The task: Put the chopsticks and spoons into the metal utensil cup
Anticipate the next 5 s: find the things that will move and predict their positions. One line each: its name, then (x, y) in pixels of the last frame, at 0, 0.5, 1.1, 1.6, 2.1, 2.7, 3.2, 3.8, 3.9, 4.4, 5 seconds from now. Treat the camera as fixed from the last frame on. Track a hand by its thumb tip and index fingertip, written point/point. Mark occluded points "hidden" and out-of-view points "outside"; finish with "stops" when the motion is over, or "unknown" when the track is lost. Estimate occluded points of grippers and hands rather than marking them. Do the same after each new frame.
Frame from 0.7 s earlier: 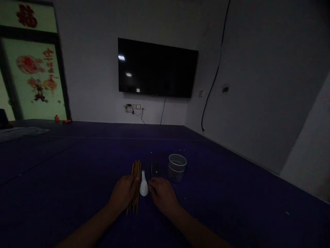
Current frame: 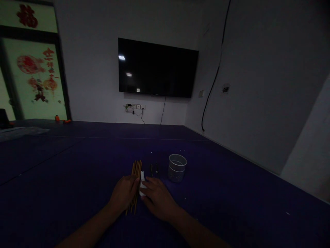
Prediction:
left hand: (140, 179)/(140, 185) (140, 181)/(142, 183) (133, 180)/(138, 175) (130, 182)/(137, 174) (130, 179)/(136, 172) (131, 179)/(136, 173) (134, 179)/(139, 174) (135, 180)/(140, 175) stops
right hand: (142, 199)/(137, 192) (144, 196)/(140, 188) (137, 207)/(130, 198) (137, 207)/(132, 199) (136, 209)/(131, 199) (135, 211)/(131, 199) (135, 211)/(131, 199) (134, 212)/(131, 199) (134, 212)/(131, 199) stops

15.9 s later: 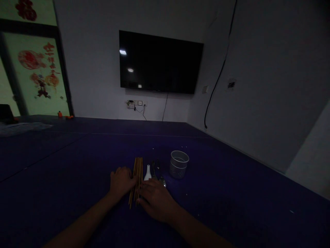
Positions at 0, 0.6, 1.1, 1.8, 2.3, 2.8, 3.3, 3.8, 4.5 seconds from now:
bunch of wooden chopsticks: (132, 182) (126, 184) (124, 182) (158, 184) (189, 179) (196, 156) (191, 158) stops
left hand: (135, 175)/(130, 180) (130, 177)/(126, 180) (126, 178)/(124, 181) (146, 185)/(147, 186) (135, 172)/(136, 162) (139, 173)/(141, 174) (139, 175)/(140, 176) stops
right hand: (138, 201)/(136, 197) (138, 199)/(136, 196) (140, 196)/(136, 193) (146, 184)/(144, 180) (182, 168)/(174, 170) (194, 150)/(187, 159) (186, 153)/(183, 156) (183, 155)/(187, 151) (185, 155)/(196, 150)

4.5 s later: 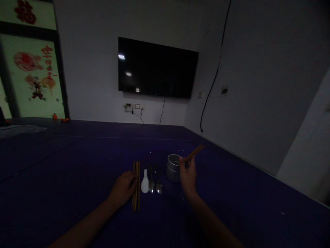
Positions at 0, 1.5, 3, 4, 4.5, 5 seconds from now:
bunch of wooden chopsticks: (134, 185) (129, 184) (128, 184) (127, 185) (127, 184) (126, 175)
left hand: (136, 181)/(138, 182) (132, 182)/(130, 184) (130, 180)/(127, 185) (130, 181)/(127, 186) (129, 180)/(126, 187) (128, 171)/(127, 179)
right hand: (181, 159)/(193, 154) (142, 200)/(135, 200) (141, 201)/(134, 201) (141, 202)/(134, 203) (141, 202)/(135, 203) (141, 196)/(134, 193)

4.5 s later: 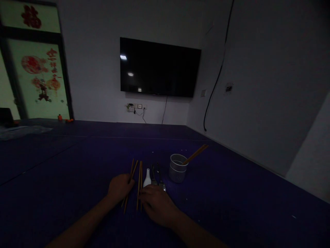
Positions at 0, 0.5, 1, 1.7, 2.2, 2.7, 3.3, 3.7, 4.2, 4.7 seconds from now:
bunch of wooden chopsticks: (129, 184) (129, 175) (152, 188) (174, 183) (163, 181) (191, 182) (196, 158) (191, 160) stops
left hand: (132, 180)/(129, 186) (130, 171)/(130, 179) (145, 194)/(143, 198) (149, 198)/(145, 197) (145, 184)/(143, 189) (142, 182)/(140, 188) (142, 181)/(141, 187) (142, 182)/(141, 187) (142, 183)/(141, 188) (142, 184)/(137, 189)
right hand: (144, 203)/(137, 203) (144, 196)/(137, 193) (142, 195)/(141, 181) (166, 180)/(161, 193) (155, 181)/(155, 193) (177, 173)/(170, 181) (188, 155)/(188, 162) (182, 157)/(186, 163) (196, 152)/(220, 151) (147, 190)/(149, 197)

